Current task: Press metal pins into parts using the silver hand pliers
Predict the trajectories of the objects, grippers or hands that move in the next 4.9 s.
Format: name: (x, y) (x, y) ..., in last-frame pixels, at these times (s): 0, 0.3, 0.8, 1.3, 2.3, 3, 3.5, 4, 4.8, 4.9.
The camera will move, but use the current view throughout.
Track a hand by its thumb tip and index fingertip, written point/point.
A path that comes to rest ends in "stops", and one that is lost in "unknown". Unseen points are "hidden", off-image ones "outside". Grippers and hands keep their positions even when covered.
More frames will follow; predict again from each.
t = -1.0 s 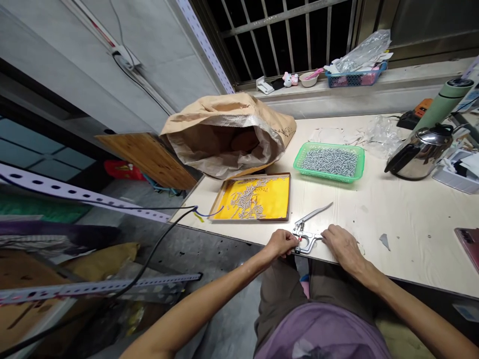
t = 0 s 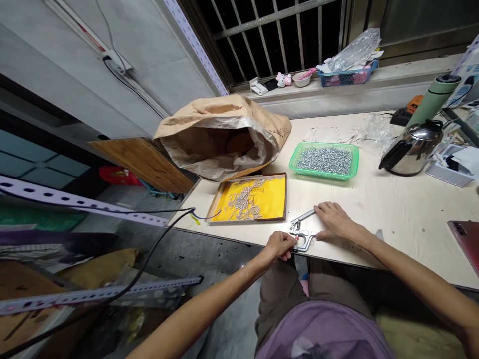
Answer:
silver hand pliers: (305, 230) (306, 229) (316, 225) (318, 224) (305, 228) stops
left hand: (300, 240)/(296, 246) (297, 237)/(295, 236) (315, 234)/(317, 218) (315, 230)/(318, 221) (320, 243)/(325, 234) (248, 202)/(249, 203) (292, 230)/(290, 236) (294, 237)/(292, 243) (296, 236)/(292, 244) (297, 235)/(294, 237)
right hand: (317, 237)/(312, 211) (316, 233)/(316, 219) (322, 233)/(320, 219) (322, 228)/(322, 220) (277, 205)/(275, 208) (318, 213)/(314, 211) (321, 236)/(318, 235) (321, 235)/(319, 237) (317, 236)/(317, 217) (317, 234)/(318, 219)

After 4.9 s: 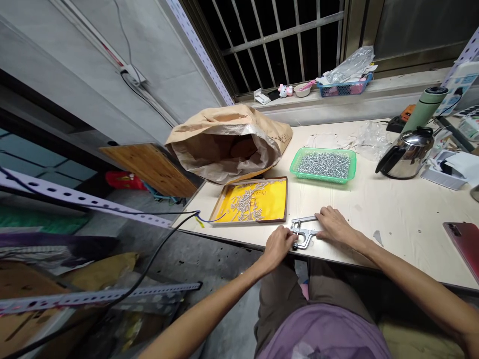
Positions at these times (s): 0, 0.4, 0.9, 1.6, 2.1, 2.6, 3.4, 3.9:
silver hand pliers: (307, 229) (318, 227) (318, 225) (304, 232) stops
left hand: (297, 236)/(295, 238) (316, 238)/(318, 219) (316, 229)/(314, 223) (328, 249)/(333, 240) (273, 210)/(278, 211) (257, 203)/(261, 204) (295, 235)/(293, 239) (296, 238)/(292, 243)
right hand: (317, 235)/(317, 220) (324, 239)/(319, 219) (323, 227)/(323, 223) (297, 226)/(296, 226) (299, 170)/(296, 171) (314, 218)/(309, 216) (319, 236)/(317, 234) (316, 239)/(313, 211)

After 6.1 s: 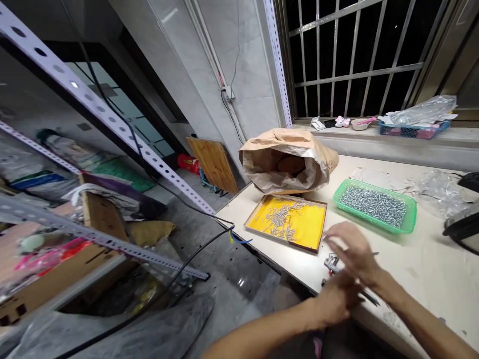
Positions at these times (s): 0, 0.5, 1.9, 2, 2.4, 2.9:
left hand: (349, 282)/(356, 270) (288, 216)/(289, 220) (327, 277)/(323, 283) (327, 277)/(324, 284) (326, 281)/(326, 285) (326, 282)/(326, 285)
right hand: (330, 239)/(323, 240) (378, 226)/(375, 217) (363, 290)/(355, 289) (362, 290)/(356, 290) (363, 290)/(355, 289) (356, 288)/(355, 260)

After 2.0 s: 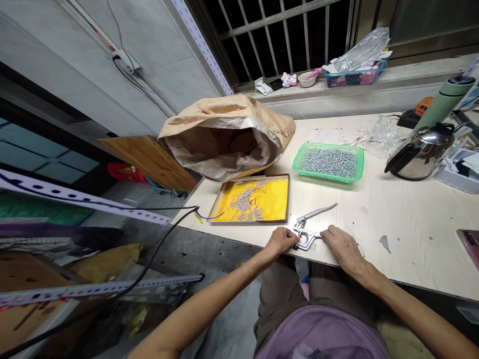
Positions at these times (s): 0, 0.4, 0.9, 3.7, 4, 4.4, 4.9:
silver hand pliers: (310, 230) (309, 231) (310, 231) hidden (321, 230) (320, 231) (313, 233)
right hand: (328, 237)/(323, 240) (329, 237)/(323, 239) (323, 238)/(320, 215) unknown

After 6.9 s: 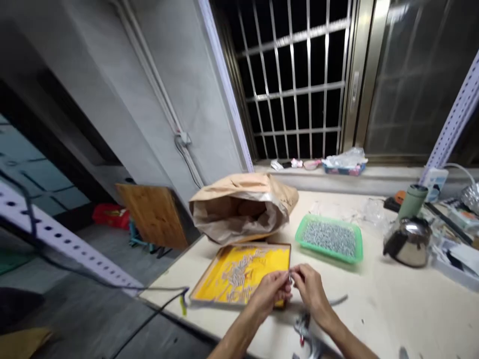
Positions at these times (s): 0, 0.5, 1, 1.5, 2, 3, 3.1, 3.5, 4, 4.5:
silver hand pliers: (312, 336) (312, 336) (312, 336) (312, 336) (311, 334) (323, 331) (322, 331) (322, 328) (333, 318) (326, 312)
left hand: (291, 270)/(291, 277) (276, 277)/(271, 283) (268, 281)/(265, 285) (275, 300)/(269, 306) (303, 333)/(299, 343) (303, 345)/(297, 353) (305, 346)/(297, 354) (302, 333)/(298, 338) (329, 333)/(328, 319) (328, 323)/(329, 309)
right hand: (293, 269)/(288, 273) (278, 278)/(272, 280) (271, 281)/(265, 282) (279, 273)/(271, 267) (341, 356)/(333, 341) (331, 353)/(325, 298) (330, 350)/(324, 297) (332, 340)/(330, 315) (333, 331)/(332, 323) (331, 325)/(328, 305)

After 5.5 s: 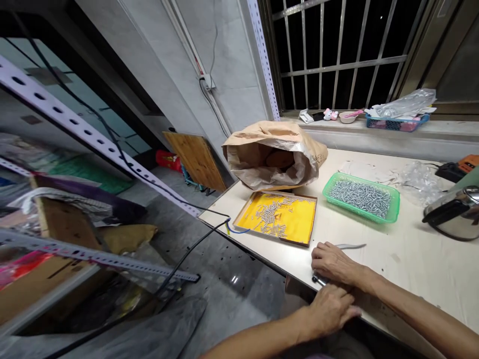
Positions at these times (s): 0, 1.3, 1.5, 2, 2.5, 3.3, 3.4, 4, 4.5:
silver hand pliers: (327, 269) (333, 266) (332, 266) (330, 265) (333, 264) (346, 268) (340, 263) (332, 271) (334, 268)
left hand: (355, 307)/(357, 295) (325, 269)/(316, 272) (324, 271)/(314, 274) (323, 276)/(312, 275) (324, 267)/(319, 265) (344, 274)/(346, 265) (344, 277)/(351, 269) (345, 302)/(354, 297) (317, 223)/(322, 219)
right hand: (311, 267)/(314, 271) (350, 284)/(345, 279) (356, 285)/(346, 280) (346, 284)/(347, 245) (347, 277)/(345, 255) (352, 276)/(351, 266) (354, 268)/(353, 261) (316, 266)/(319, 272) (364, 190)/(360, 182)

